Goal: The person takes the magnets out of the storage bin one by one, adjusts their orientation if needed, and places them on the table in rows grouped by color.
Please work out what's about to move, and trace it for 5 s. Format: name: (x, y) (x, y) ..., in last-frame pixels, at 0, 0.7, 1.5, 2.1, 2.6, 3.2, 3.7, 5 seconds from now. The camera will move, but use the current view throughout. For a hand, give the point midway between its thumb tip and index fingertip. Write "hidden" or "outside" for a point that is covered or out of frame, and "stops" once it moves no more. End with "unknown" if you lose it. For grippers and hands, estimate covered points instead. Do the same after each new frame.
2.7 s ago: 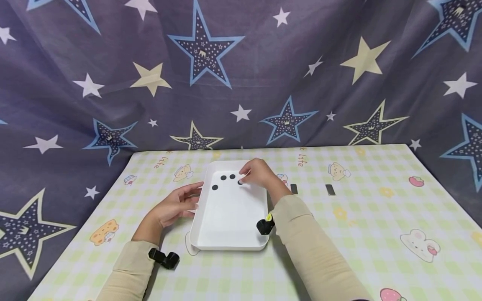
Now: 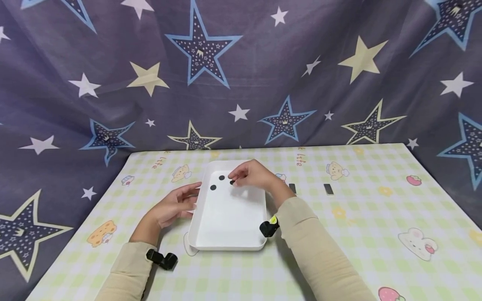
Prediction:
round black magnet: (232, 182) (246, 183) (260, 184) (270, 190) (276, 197) (280, 202) (281, 205) (282, 205)
right hand: (227, 181) (240, 182) (254, 183) (263, 189) (269, 196) (273, 202) (275, 205) (262, 187)

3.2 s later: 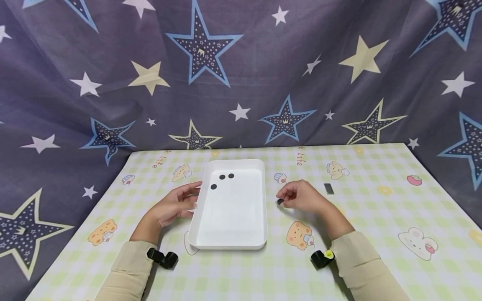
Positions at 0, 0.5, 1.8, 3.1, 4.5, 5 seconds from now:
right hand: (273, 201) (275, 204) (262, 187) (236, 172) (226, 175) (226, 176)

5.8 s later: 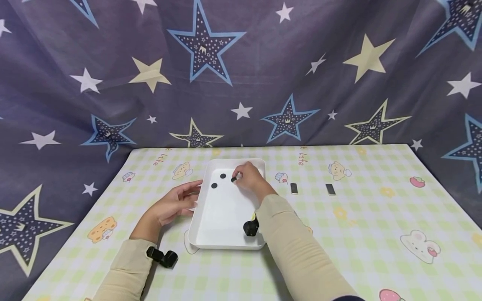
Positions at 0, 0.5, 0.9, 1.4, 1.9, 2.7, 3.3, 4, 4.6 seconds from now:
round black magnet: (233, 179) (234, 179) (232, 179) (233, 177) (235, 177) (245, 178) (252, 182) (263, 185) (277, 186)
right hand: (228, 180) (229, 180) (228, 179) (228, 179) (230, 177) (238, 180) (247, 182) (257, 185) (271, 186)

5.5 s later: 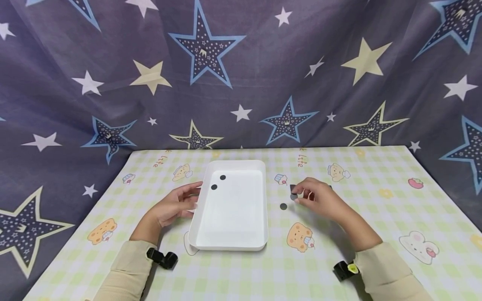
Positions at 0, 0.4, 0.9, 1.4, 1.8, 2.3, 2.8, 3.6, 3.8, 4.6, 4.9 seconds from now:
round black magnet: (294, 196) (298, 199) (302, 204) stops
right hand: (287, 197) (291, 199) (295, 204) (297, 205) (296, 205) (296, 203) (293, 198) (280, 198) (277, 197) (258, 188) (250, 185)

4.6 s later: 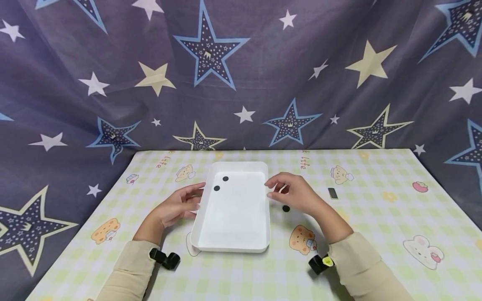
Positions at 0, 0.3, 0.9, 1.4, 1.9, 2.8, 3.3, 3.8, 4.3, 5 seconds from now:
right hand: (261, 190) (253, 187) (240, 181) (227, 178) (218, 179) (215, 186) (214, 189) (214, 190) (216, 192) (214, 187)

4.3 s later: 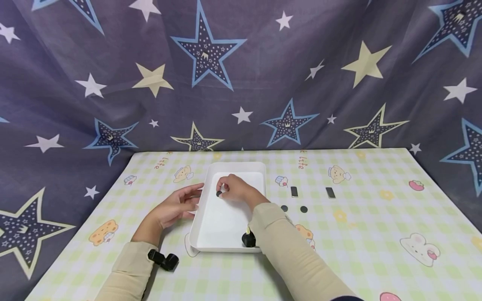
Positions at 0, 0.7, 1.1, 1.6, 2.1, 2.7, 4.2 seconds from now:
round black magnet: (219, 193) (216, 187) (219, 185) (223, 185) (231, 186) (242, 188) (279, 186)
right hand: (214, 193) (212, 187) (214, 185) (217, 185) (225, 186) (236, 188) (272, 187)

